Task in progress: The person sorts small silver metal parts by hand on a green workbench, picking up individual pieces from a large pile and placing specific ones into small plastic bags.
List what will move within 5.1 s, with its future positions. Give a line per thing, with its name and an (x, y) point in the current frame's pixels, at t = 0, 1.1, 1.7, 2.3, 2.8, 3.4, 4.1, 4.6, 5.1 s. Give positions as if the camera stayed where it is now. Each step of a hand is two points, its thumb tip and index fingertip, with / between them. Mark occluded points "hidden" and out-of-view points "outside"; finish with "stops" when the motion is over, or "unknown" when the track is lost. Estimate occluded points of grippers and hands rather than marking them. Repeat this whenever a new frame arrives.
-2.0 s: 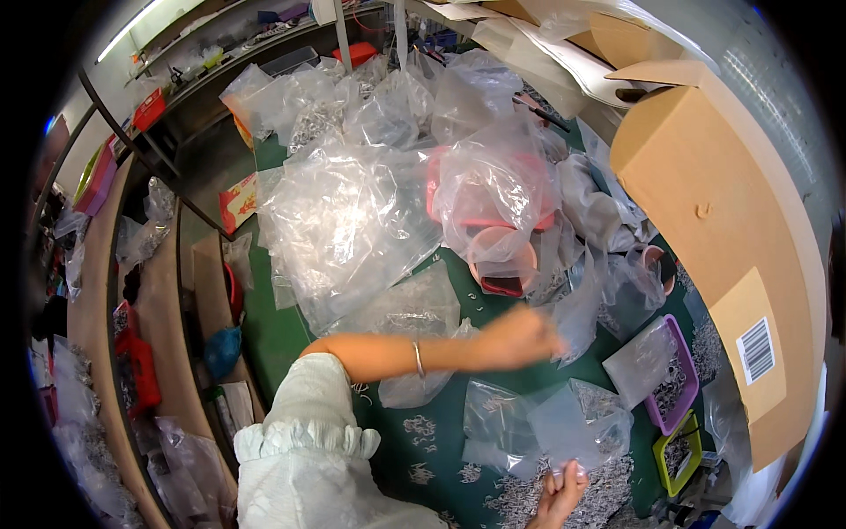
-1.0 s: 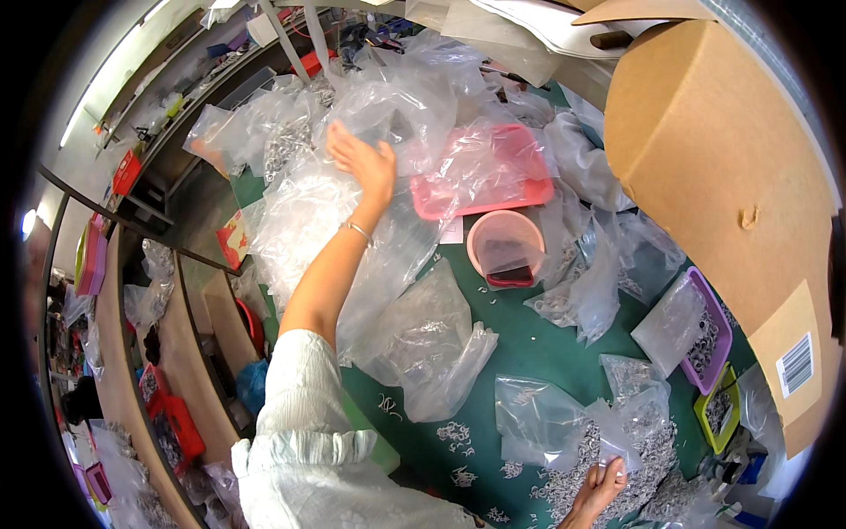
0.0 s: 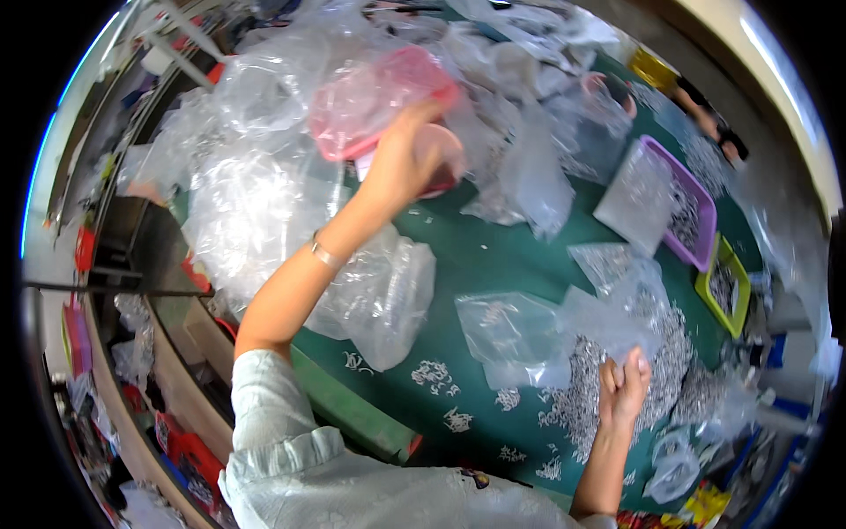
small clear plastic bag: (608, 321) (608, 461) (584, 487) (631, 480) (643, 444) (636, 454) (643, 445) (670, 412) (683, 380)
left hand: (439, 147)/(440, 109) (578, 479)/(575, 473) (569, 485)/(567, 492) (622, 473)/(623, 479) (664, 469)/(666, 473) (641, 476)/(645, 481) (634, 428)/(643, 419) (676, 389)/(674, 388) (686, 361)/(689, 351)
right hand: (635, 350)/(629, 372) (596, 468)/(593, 460) (581, 468)/(566, 494) (625, 459)/(630, 434) (678, 451)/(682, 428) (636, 454)/(637, 449) (650, 450)/(652, 443) (685, 413)/(682, 417) (685, 387)/(693, 386)

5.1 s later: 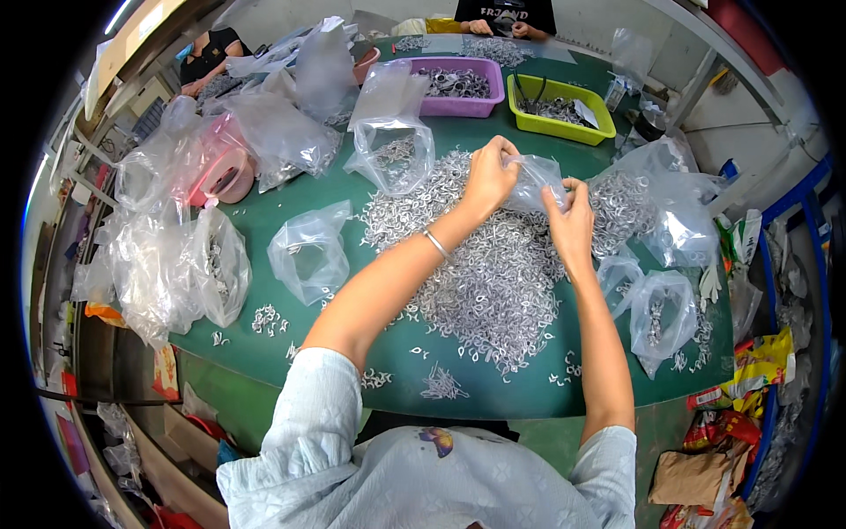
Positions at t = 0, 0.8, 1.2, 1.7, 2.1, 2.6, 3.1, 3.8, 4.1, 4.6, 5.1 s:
small clear plastic bag: (535, 184) (564, 198) (601, 243) (595, 244) (599, 250) (593, 244) stops
left hand: (519, 164)/(514, 155) (556, 176)/(559, 150) (559, 246)/(560, 242) (555, 242)/(571, 238) (550, 262)/(583, 255) (435, 346)/(442, 322) (420, 364)/(427, 344) (429, 354)/(436, 332) (461, 302)/(476, 275) (429, 318)/(442, 306) (432, 313)/(441, 298)
right hand: (548, 189)/(567, 185) (552, 239)/(557, 236) (600, 280)/(601, 267) (603, 274)/(598, 254) (594, 286)/(596, 265) (502, 361)/(504, 340) (498, 339)/(500, 329) (518, 325)/(523, 318) (507, 319)/(512, 315) (534, 320)/(530, 313) (519, 315)/(523, 312)

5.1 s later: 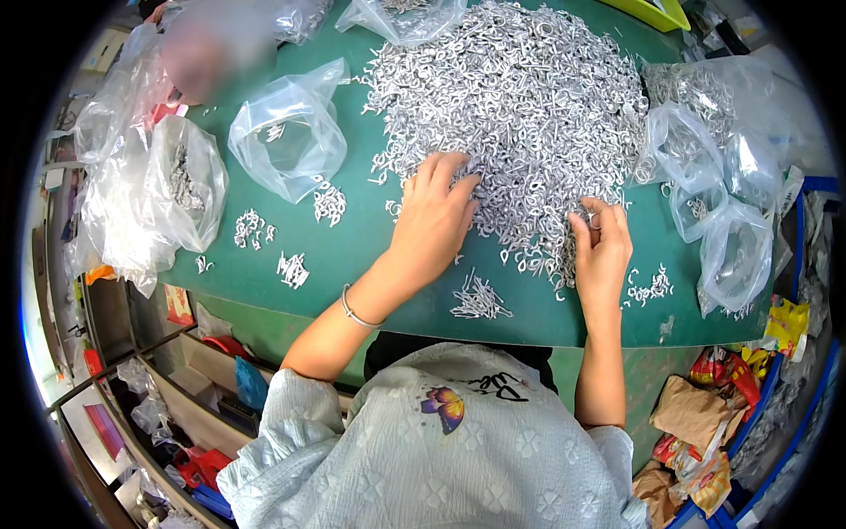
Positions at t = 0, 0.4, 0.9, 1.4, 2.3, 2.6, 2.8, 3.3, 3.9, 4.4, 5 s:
left hand: (464, 201)/(478, 182) (442, 214)/(451, 202) (428, 186)/(434, 158) (433, 203)/(442, 174) (408, 179)/(413, 156) (413, 167)/(419, 150) (400, 167)/(404, 157) (415, 211)/(414, 193) (479, 281)/(487, 270) (514, 220)/(539, 182) (473, 250)/(498, 234)
right hand: (579, 213)/(583, 209) (602, 209)/(605, 214) (579, 194)/(579, 204) (537, 176)/(542, 187) (580, 183)/(564, 177) (528, 170)/(532, 161) (531, 177)/(535, 164) (554, 208)/(555, 201) (528, 252)/(499, 254) (585, 250)/(564, 255) (561, 205)/(569, 196)

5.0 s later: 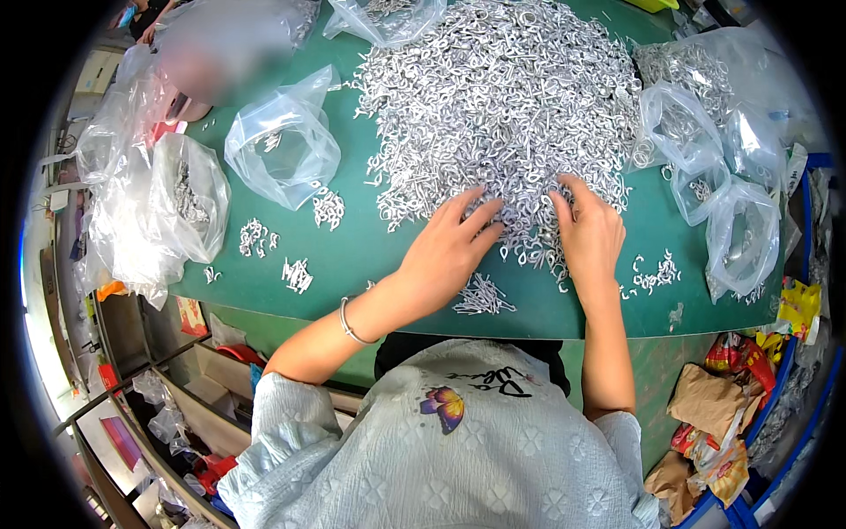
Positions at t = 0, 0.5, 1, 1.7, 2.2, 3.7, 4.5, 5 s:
left hand: (472, 246)/(497, 229) (480, 232)/(490, 208) (514, 243)/(515, 227) (486, 268)/(488, 256) (494, 277)/(495, 258) (423, 210)/(428, 182) (447, 221)/(462, 195) (470, 232)/(502, 211)
right hand: (559, 196)/(566, 186) (567, 200)/(570, 198) (536, 229)/(528, 239) (495, 256)/(496, 256) (509, 256)/(494, 265) (539, 211)/(550, 196) (571, 234)/(569, 229) (594, 229)/(599, 218)

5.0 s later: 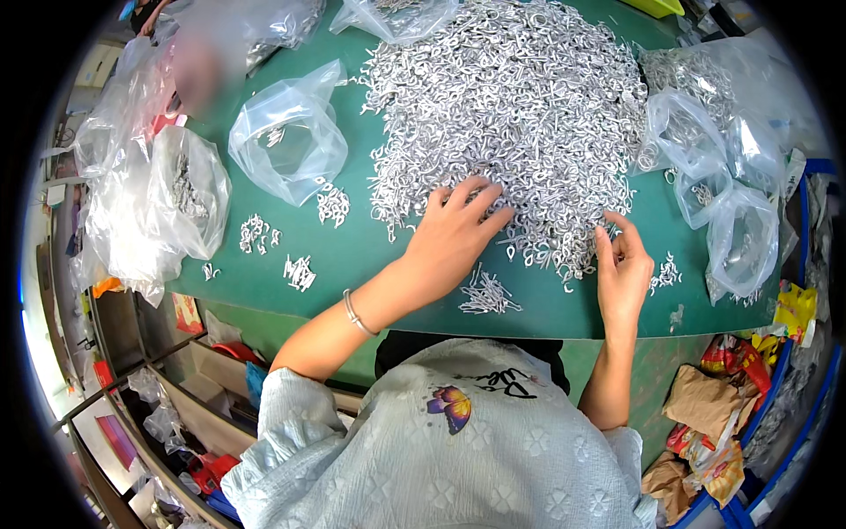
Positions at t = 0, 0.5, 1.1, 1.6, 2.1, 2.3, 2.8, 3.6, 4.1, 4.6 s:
bunch of straight silver pins: (488, 295) (488, 295) (488, 295) (488, 295) (488, 295) (478, 301) (430, 316) (361, 335) (319, 281) (353, 247)
bunch of thin silver rings: hidden (576, 279) (540, 304) (697, 188) hidden hidden hidden hidden hidden hidden
left hand: (476, 231)/(508, 211) (458, 243)/(475, 220) (490, 347)/(504, 334) (484, 334)/(497, 318) (476, 350)/(491, 341) (473, 325)/(502, 334) (463, 293)/(502, 306) (371, 295)/(371, 322) (305, 255)/(323, 229) (347, 212)/(370, 197)
right hand: (599, 230)/(604, 219) (584, 243)/(563, 239) (562, 285)/(535, 265) (714, 178)/(696, 157) (625, 234)/(622, 196) (492, 319)/(481, 283) (481, 358)/(462, 333) (496, 303)/(486, 297) (495, 303)/(485, 296) (492, 308)/(482, 302)

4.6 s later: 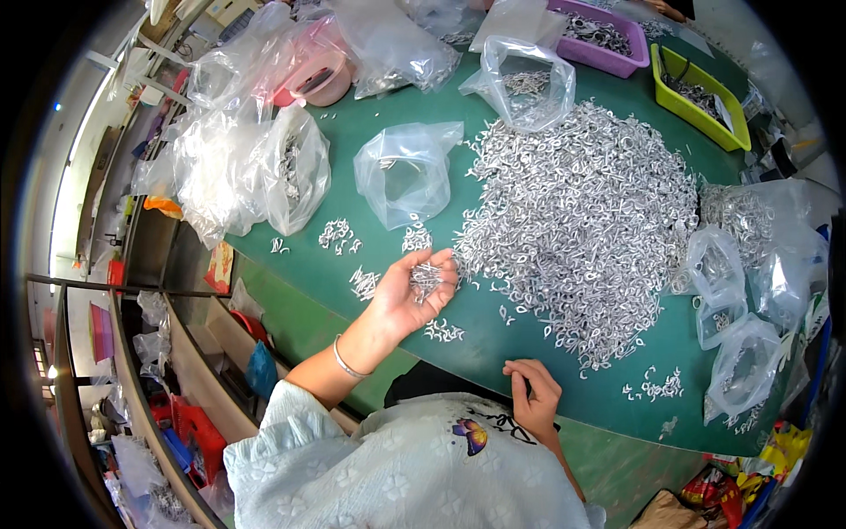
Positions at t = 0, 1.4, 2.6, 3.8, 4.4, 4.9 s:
bunch of curved silver pieces: (443, 331) hidden hidden (424, 318) (421, 380) (409, 362)
left hand: (429, 250)/(452, 246) (465, 354)/(468, 326) (462, 338)/(473, 319) (418, 367)/(435, 377) (429, 354)/(457, 370) (407, 318)/(448, 342)
right hand: (516, 372)/(510, 363) (530, 328)/(544, 295) (503, 347)/(515, 309) (427, 337)/(419, 302) (445, 364)/(434, 353) (431, 369)/(423, 350)

